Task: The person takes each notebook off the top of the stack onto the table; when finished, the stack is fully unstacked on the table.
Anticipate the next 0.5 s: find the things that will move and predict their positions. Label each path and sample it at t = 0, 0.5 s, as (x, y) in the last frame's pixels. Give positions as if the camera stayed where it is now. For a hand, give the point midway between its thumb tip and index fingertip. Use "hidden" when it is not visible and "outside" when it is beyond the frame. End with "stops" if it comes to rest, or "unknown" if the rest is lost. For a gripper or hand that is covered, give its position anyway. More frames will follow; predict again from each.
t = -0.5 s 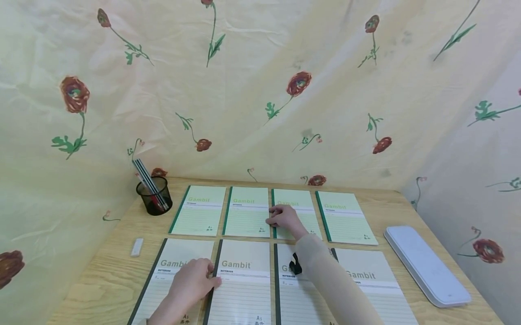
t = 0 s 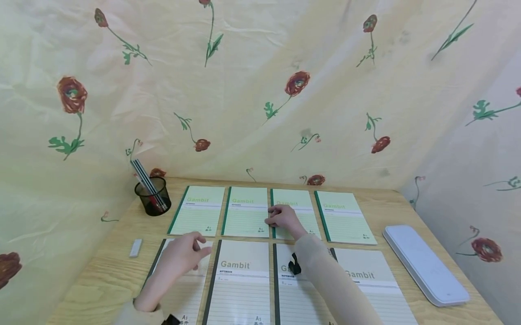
left hand: (218, 246) (227, 223)

